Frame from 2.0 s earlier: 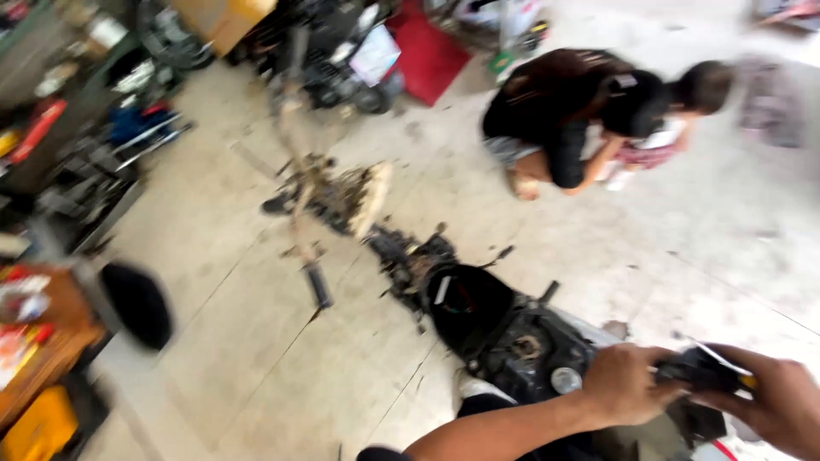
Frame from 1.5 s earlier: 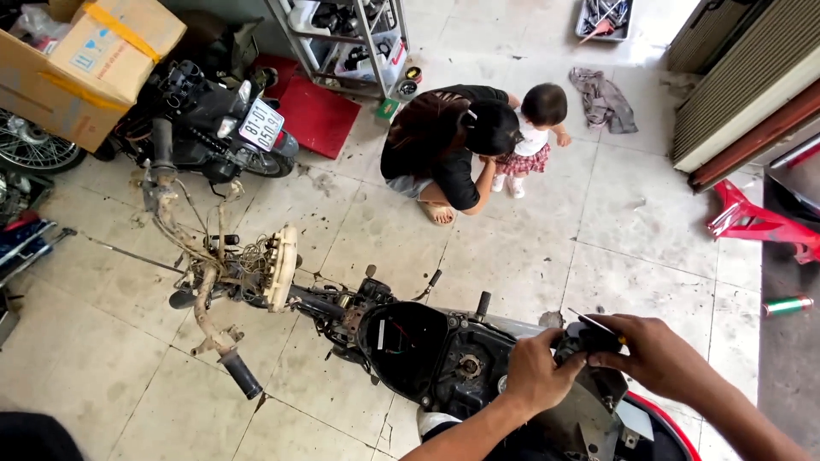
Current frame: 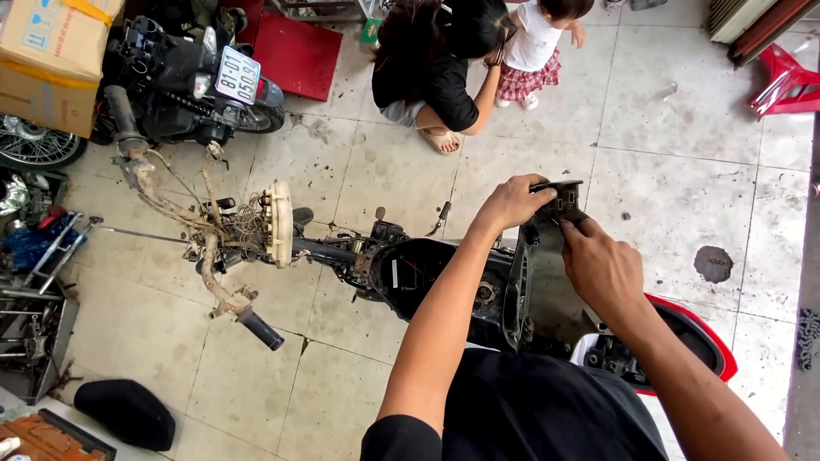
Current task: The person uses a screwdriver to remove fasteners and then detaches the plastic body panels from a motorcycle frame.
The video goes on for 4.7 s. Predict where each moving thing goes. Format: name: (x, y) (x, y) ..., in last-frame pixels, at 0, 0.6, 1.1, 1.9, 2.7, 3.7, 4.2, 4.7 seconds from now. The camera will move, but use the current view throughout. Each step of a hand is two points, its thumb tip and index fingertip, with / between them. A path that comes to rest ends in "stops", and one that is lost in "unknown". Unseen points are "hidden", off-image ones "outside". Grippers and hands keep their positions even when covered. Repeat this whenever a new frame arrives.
yellow and black screwdriver: (573, 225) (576, 229) (570, 228) (588, 264) (599, 255) (607, 254) (613, 255) (604, 255)
dark plastic motorcycle body panel: (553, 275) (555, 276) (555, 275) (564, 310) (572, 320) stops
left hand: (556, 190)/(549, 182) (558, 190)/(549, 182) (552, 195)/(545, 185) (561, 229)/(552, 217) (576, 245)/(573, 224) (582, 247)/(579, 229) stops
right hand: (570, 249)/(565, 229) (574, 247)/(569, 228) (572, 246)/(565, 229) (604, 283)/(594, 259) (603, 258)/(602, 244) (619, 255)/(607, 245) (619, 264)/(611, 254) (620, 266)/(603, 252)

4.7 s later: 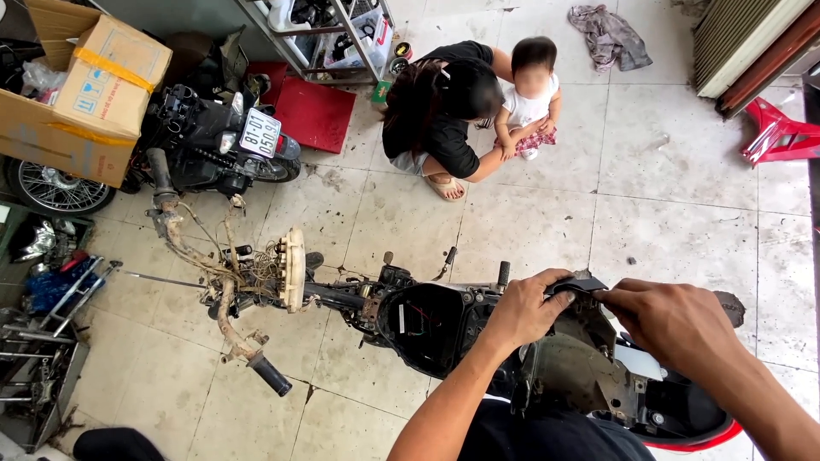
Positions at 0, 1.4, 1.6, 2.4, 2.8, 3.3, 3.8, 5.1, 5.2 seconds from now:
yellow and black screwdriver: (600, 297) (604, 358) (594, 406) outside outside outside outside outside outside
dark plastic motorcycle body panel: (574, 362) (596, 404) (578, 436) outside outside outside outside outside outside
left hand: (575, 294)/(571, 275) (590, 412)/(589, 342) (554, 412)/(562, 373) outside outside outside outside outside outside
right hand: (615, 308)/(599, 294) (584, 372)/(569, 335) (582, 423)/(552, 391) outside outside outside outside outside outside

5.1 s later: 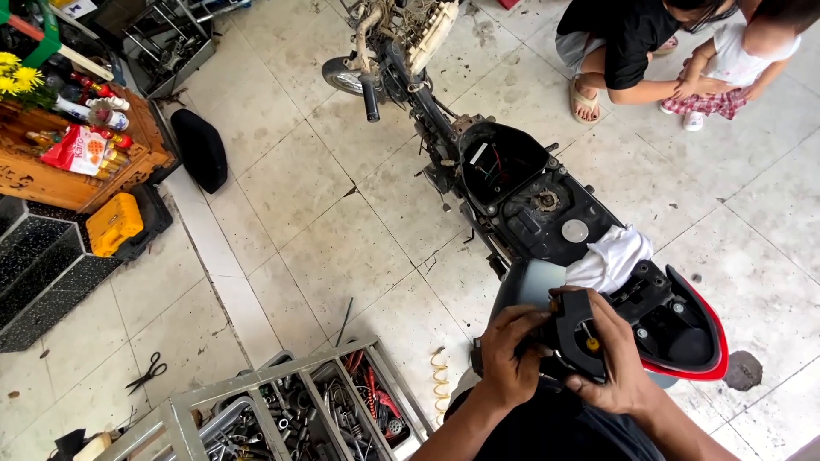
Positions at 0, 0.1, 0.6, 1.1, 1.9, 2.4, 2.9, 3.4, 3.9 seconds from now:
yellow and black screwdriver: (591, 341) (588, 338) (582, 331) (609, 290) (659, 288) (661, 232) (668, 223) (668, 222) (671, 217)
dark plastic motorcycle body panel: (541, 314) (536, 314) (529, 324) (583, 304) (605, 264) (615, 260) (611, 255) stops
left hand: (542, 334)/(546, 315) (540, 335)/(543, 313) (535, 339)/(536, 313) (566, 341)/(575, 247) (586, 236)/(573, 204) (612, 226)/(601, 194) (611, 223)/(607, 194) (613, 223)/(610, 194) (618, 218)/(614, 189)
right hand: (571, 382)/(556, 302) (569, 378)/(552, 301) (565, 366)/(551, 296) (569, 348)/(607, 235) (647, 301)/(649, 261) (657, 230)/(650, 228) (660, 228)/(660, 223) (661, 233)/(664, 224) (664, 227)/(669, 218)

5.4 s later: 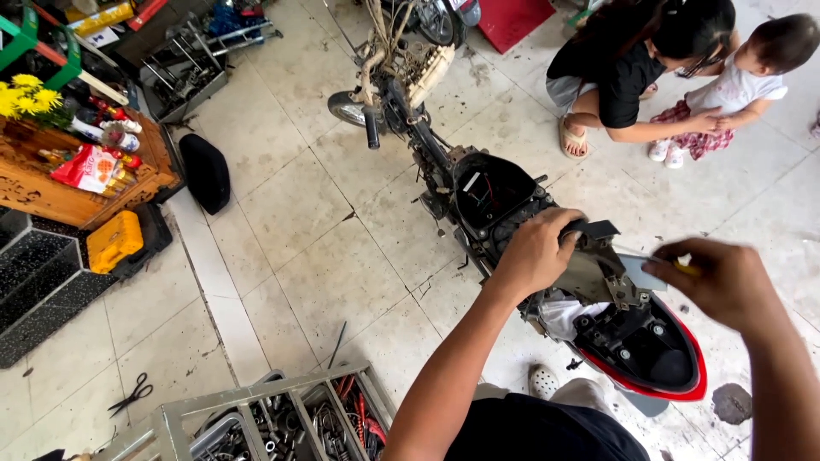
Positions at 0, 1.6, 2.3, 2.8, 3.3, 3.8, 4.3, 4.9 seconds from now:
yellow and black screwdriver: (671, 265) hidden hidden (771, 321) (617, 228) (618, 161) (646, 209) (635, 232)
dark plastic motorcycle body panel: (589, 271) hidden hidden (685, 293) (580, 280) (547, 264) (539, 261) (512, 261)
left hand: (576, 235)/(580, 216) (400, 291)/(405, 283) (531, 261)/(528, 260) (555, 256)/(565, 235) (558, 296)/(567, 254) (514, 245)/(512, 228) (503, 243)/(503, 242) (474, 245)/(467, 241)

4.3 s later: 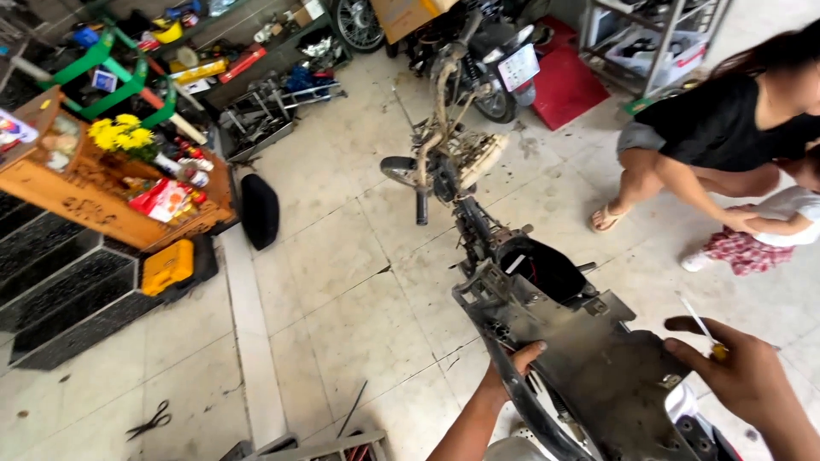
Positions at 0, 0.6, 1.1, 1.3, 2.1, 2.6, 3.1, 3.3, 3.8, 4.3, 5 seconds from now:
yellow and black screwdriver: (710, 339) (696, 364) (689, 381) (694, 376) (669, 393) (703, 385) (727, 356) (722, 354) (712, 351) (708, 355) (673, 351)
dark plastic motorcycle body panel: (583, 371) (553, 366) (549, 371) (555, 374) (627, 385) (642, 386) (649, 379) (648, 380) (647, 386) (643, 393) (620, 366)
left hand: (544, 343)/(543, 338) (513, 341)/(505, 334) (510, 345)/(510, 340) (521, 355)/(519, 344) (594, 393)/(603, 323) (657, 353)/(646, 319) (684, 347)/(663, 307) (682, 348)/(661, 308) (680, 351)/(666, 313) (680, 359)/(669, 330) (654, 314)/(624, 282)
right hand: (672, 343)/(671, 331) (655, 366)/(656, 350) (651, 388)/(649, 372) (650, 378)/(654, 352) (653, 391)/(656, 369) (707, 409)/(694, 366) (753, 376)/(729, 362) (746, 369)/(728, 358) (738, 369)/(716, 354) (754, 374)/(719, 371) (688, 373)/(677, 351)

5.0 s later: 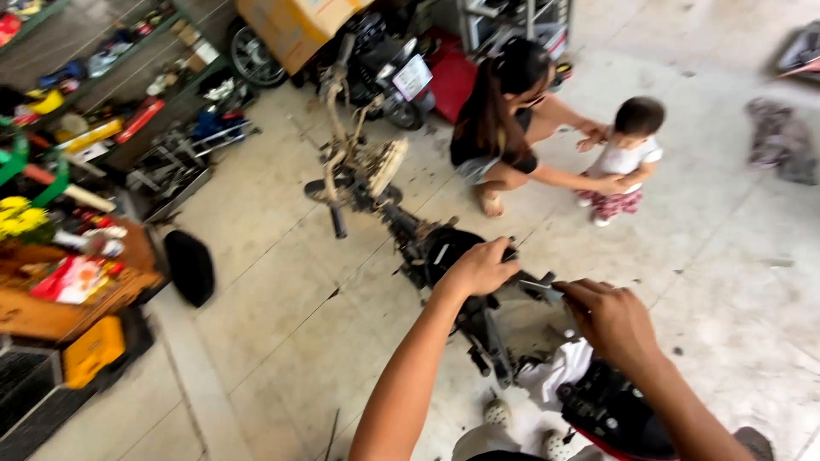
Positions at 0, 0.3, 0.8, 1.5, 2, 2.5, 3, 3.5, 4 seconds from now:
yellow and black screwdriver: (553, 289) (556, 277) (529, 301) (503, 292) (500, 296) (512, 291) (509, 300) stops
dark plastic motorcycle body panel: (515, 314) (517, 308) (515, 314) (534, 315) (532, 320) (530, 316) (528, 318) stops
left hand: (526, 261)/(507, 242) (529, 245)/(510, 237) (506, 254)/(491, 249) (496, 265)/(478, 266) (490, 268)/(473, 266) stops
right hand: (567, 303)/(557, 288) (558, 284)/(551, 271) (529, 310)/(523, 289) (510, 302)/(498, 288) (510, 308)/(497, 295) (521, 314)/(509, 302) (520, 315)/(509, 310) (516, 310)/(505, 301) (514, 307)/(505, 296)

